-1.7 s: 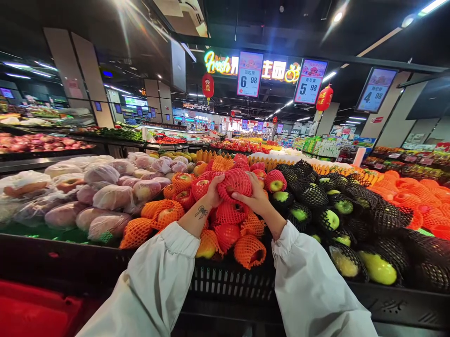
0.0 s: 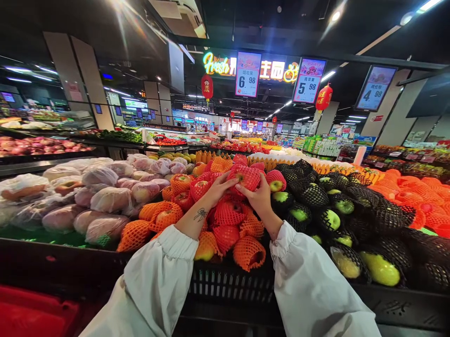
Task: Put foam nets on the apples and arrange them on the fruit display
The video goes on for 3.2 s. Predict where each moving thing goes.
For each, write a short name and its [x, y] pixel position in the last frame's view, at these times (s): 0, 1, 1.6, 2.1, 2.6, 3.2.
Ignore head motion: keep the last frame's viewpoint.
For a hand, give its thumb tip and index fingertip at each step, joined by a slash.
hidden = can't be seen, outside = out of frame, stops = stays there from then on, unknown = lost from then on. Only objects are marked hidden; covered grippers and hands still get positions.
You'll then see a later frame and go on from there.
red apple: [243, 178] [239, 176] [244, 177] [249, 176] [237, 178] [286, 170]
red foam net: [244, 178] [237, 181] [241, 180] [246, 176] [237, 178] [282, 170]
left hand: [240, 179]/[241, 173] [234, 174]/[232, 169] [243, 186]/[238, 169] [246, 190]/[239, 169] [245, 191]/[234, 168] [229, 179]/[235, 175]
right hand: [235, 184]/[248, 176] [253, 173]/[251, 174] [248, 175]/[252, 177] [257, 172]/[253, 178] [250, 176]/[247, 173] [276, 166]/[293, 168]

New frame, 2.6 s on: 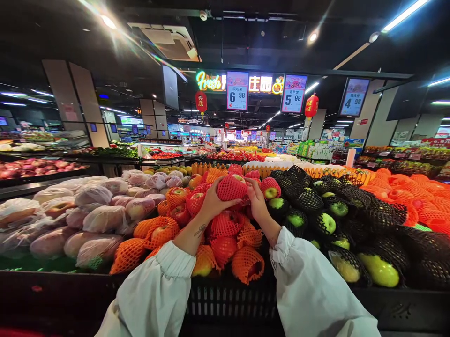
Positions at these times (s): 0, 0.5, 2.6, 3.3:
red apple: [232, 188] [278, 176] [269, 178] [269, 177]
red foam net: [232, 188] [275, 177] [266, 175] [267, 175]
left hand: [240, 200]/[229, 178] [223, 190]/[230, 185] [209, 178]/[207, 174] [223, 178]/[222, 175]
right hand: [244, 186]/[241, 182] [269, 174]/[286, 174] [250, 180]/[280, 170] [250, 180]/[280, 170]

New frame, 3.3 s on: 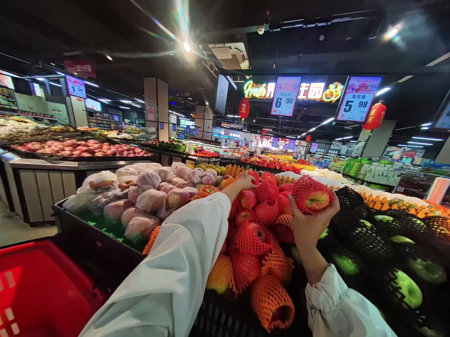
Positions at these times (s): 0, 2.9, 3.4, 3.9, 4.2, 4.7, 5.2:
red apple: [314, 198] [310, 198] [314, 196] [327, 197] [297, 181] [282, 181] [283, 188]
red foam net: [311, 194] [308, 195] [311, 194] [322, 197] [296, 181] [281, 180] [283, 188]
right hand: [288, 196]/[330, 191] [286, 197]/[328, 191] [293, 194]/[331, 197] [309, 192]/[347, 201] [287, 184]/[313, 179] [276, 189]/[289, 179] [277, 201]/[289, 189]

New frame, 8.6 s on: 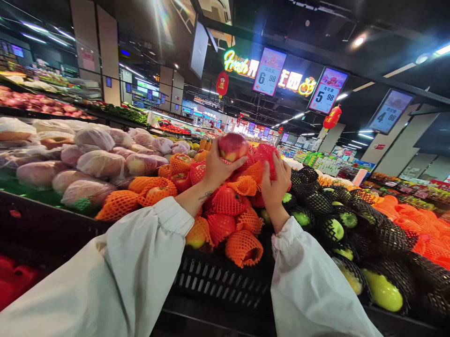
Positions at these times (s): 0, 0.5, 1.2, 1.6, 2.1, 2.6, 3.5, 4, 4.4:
red-yellow apple: [233, 148] [247, 166] [240, 161] [248, 174] [236, 157] [237, 158] [246, 167] [261, 165] [252, 167]
red foam net: [266, 158] [258, 154] [268, 165] [258, 158] [249, 163] [250, 160] [251, 162] [261, 159] [251, 169]
left hand: [247, 159]/[230, 140] [249, 169]/[250, 165] [236, 155]/[241, 156] [247, 172]/[254, 169] [246, 157]/[235, 157] [249, 168]/[236, 150] [256, 188]/[249, 154] [246, 165]/[246, 168] [246, 159]/[243, 160]
right hand: [265, 164]/[270, 150] [258, 172]/[252, 156] [263, 168]/[275, 160] [246, 179]/[253, 161] [249, 179]/[244, 165] [255, 171]/[251, 156] [241, 177]/[246, 152] [250, 169]/[273, 149] [240, 172]/[255, 155]

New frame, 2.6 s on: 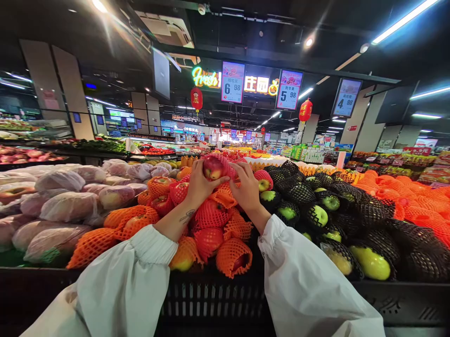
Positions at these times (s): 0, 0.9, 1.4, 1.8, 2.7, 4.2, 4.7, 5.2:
red-yellow apple: [213, 168] [223, 176] [236, 171] [230, 175] [254, 168] [159, 143] [139, 150] [85, 103]
red foam net: [226, 168] [226, 170] [235, 165] [228, 177] [249, 166] [159, 138] [138, 147] [85, 100]
orange foam net: [224, 196] [224, 196] [224, 196] [224, 196] [224, 196] [225, 190] [227, 193] [227, 205]
left hand: [228, 176]/[211, 162] [235, 194]/[223, 163] [221, 174]/[224, 177] [219, 168]/[218, 170] [222, 169]/[220, 163] [179, 150]/[141, 134] [161, 149]/[118, 144] [132, 135]/[57, 92]
right hand: [232, 178]/[226, 164] [219, 186]/[218, 161] [226, 177]/[244, 153] [218, 182]/[230, 162] [249, 166]/[259, 154] [229, 175]/[233, 158] [227, 188]/[237, 176] [227, 196]/[235, 192]

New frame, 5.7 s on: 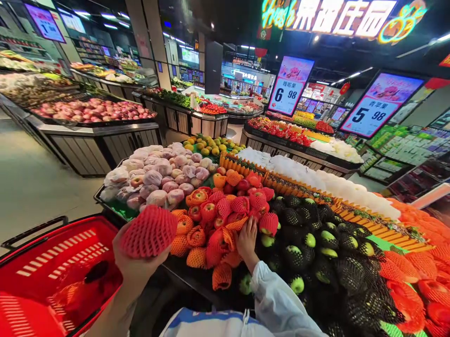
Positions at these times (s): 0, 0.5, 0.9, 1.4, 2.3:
red-yellow apple: [148, 233] [182, 185] [209, 178] [209, 182] [204, 181]
red foam net: [148, 231] [182, 183] [209, 178] [209, 182] [204, 181]
orange foam net: [234, 230] [234, 232] [234, 232] [240, 233] [233, 246]
left hand: [167, 240]/[133, 220] [190, 194]/[182, 181] [213, 187]/[206, 174] [212, 187]/[208, 175] [228, 241]/[227, 240]
right hand: [236, 229]/[246, 220] [237, 230]/[248, 223] [237, 234]/[247, 223] [245, 236]/[246, 230] [248, 246]/[246, 252]

